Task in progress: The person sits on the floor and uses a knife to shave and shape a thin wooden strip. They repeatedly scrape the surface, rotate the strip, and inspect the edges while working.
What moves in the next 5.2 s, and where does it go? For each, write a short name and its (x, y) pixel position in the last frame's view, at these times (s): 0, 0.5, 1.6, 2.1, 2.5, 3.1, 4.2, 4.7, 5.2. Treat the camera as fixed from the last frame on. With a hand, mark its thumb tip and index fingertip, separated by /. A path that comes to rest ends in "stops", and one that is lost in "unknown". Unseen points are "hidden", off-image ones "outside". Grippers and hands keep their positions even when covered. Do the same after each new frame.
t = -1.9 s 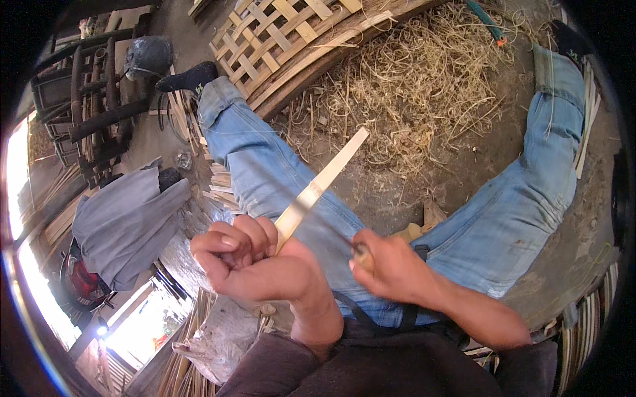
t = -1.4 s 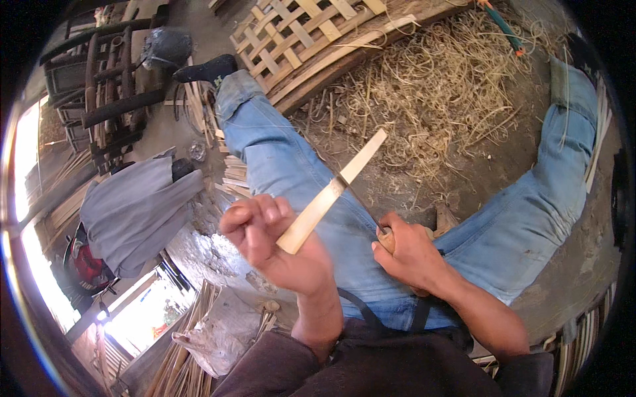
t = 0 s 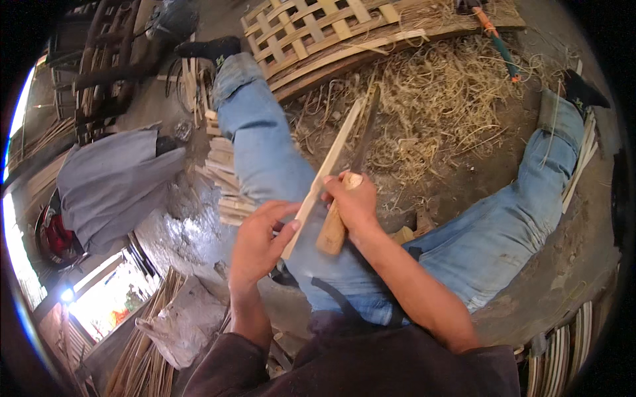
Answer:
thin pale wooden strip: (323, 176) (326, 182) (320, 157) (326, 150) (324, 154) (327, 163) (338, 157) (334, 159) (307, 193)
long knife with wooden handle: (355, 171) (363, 170) (315, 216) (351, 195) (301, 203) (346, 198) (335, 194) (349, 179) (379, 168)
left hand: (295, 221)/(299, 204) (280, 250)/(268, 221) (264, 211)/(252, 197) (249, 191)/(241, 161) (214, 195)/(224, 178) (225, 203)/(242, 192) (257, 271)/(277, 233) (236, 262)/(259, 222) (169, 327)/(195, 299)
right hand: (326, 176)/(340, 177) (337, 168)/(341, 172) (345, 246)/(344, 229) (351, 227)/(359, 208) (330, 242)/(339, 219) (354, 228)/(363, 214) (355, 227)/(359, 207) (364, 209)/(373, 200) (385, 193)/(392, 179)

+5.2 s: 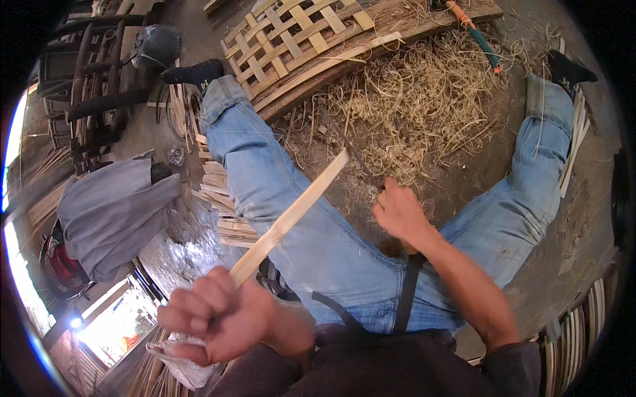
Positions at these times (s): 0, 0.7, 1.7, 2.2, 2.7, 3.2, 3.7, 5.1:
thin pale wooden strip: (293, 214) (303, 175) (304, 168) (305, 165) (306, 166) (352, 199) (364, 177) (381, 207)
long knife with wooden handle: (370, 177) (313, 206) (316, 211) (327, 193) (338, 186) (391, 165) (398, 209) (411, 213)
left hand: (174, 350)/(196, 323) (202, 235)/(234, 220) (195, 232)/(218, 215) (199, 212)/(212, 206) (202, 208)/(216, 209) (259, 282)/(277, 275) (349, 258)/(363, 259) (355, 281)/(366, 279)
right hand: (378, 201)/(384, 186) (334, 237)/(344, 218) (334, 241)/(341, 221) (337, 225)/(345, 211) (351, 212)/(358, 198) (361, 174)/(368, 172) (386, 227)/(400, 207) (443, 244)/(444, 234)

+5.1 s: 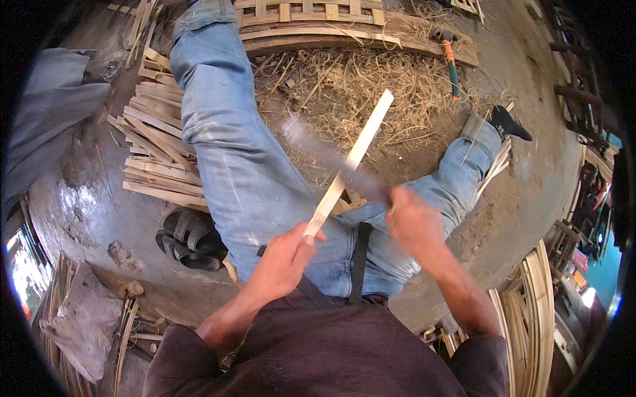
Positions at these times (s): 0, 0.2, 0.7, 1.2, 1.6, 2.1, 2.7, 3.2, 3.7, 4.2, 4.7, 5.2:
thin pale wooden strip: (350, 167) (359, 172) (349, 173) (342, 178) (342, 176) (339, 186) (350, 163) (322, 166) (331, 179) (327, 188) (341, 185) (341, 174)
long knife with wooden handle: (366, 183) (363, 191) (329, 225) (343, 215) (352, 199) (367, 182) (389, 148) (373, 190) (376, 165) (367, 173) (372, 155) (343, 207)
left hand: (311, 239)/(318, 240) (312, 246)/(320, 248) (311, 232)/(324, 243) (312, 236)/(322, 247) (311, 238)/(321, 250) (305, 250)/(315, 259) (316, 245)/(312, 206) (306, 231)/(314, 233) (302, 233)/(312, 241) (288, 242)/(310, 248) (309, 244)/(327, 250) (303, 245)/(314, 255)
right hand: (391, 214)/(395, 205) (403, 204)/(405, 191) (362, 246)/(369, 233) (377, 237)/(380, 229) (384, 227)/(391, 217) (392, 207)/(401, 197) (361, 156)/(373, 149) (356, 207)/(368, 194) (396, 204)/(396, 191) (393, 189)/(402, 180) (343, 189)/(355, 174) (373, 221)/(382, 212)

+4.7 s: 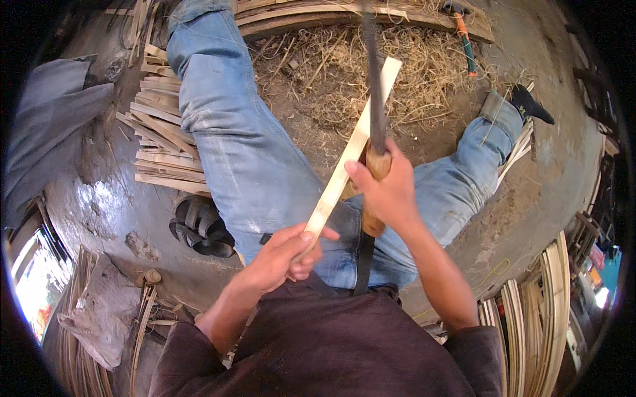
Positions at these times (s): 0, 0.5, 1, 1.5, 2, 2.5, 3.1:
thin pale wooden strip: (345, 167) (345, 155) (359, 112) (359, 95) (327, 53) (329, 70) (334, 75)
long knife with wooden handle: (378, 134) (350, 190) (397, 91) (388, 87) (344, 113) (315, 121) (318, 125)
left hand: (310, 231)/(331, 237) (304, 232)/(317, 243) (320, 144)/(322, 131) (381, 61)/(366, 43) (314, 41)/(305, 23) (224, 50)/(259, 74) (252, 64)/(264, 93)
right hand: (347, 171)/(361, 155) (383, 205)/(393, 195) (348, 114)/(365, 99) (346, 111)/(360, 92) (341, 146)/(354, 136) (324, 155)/(336, 144) (318, 149)/(322, 140)

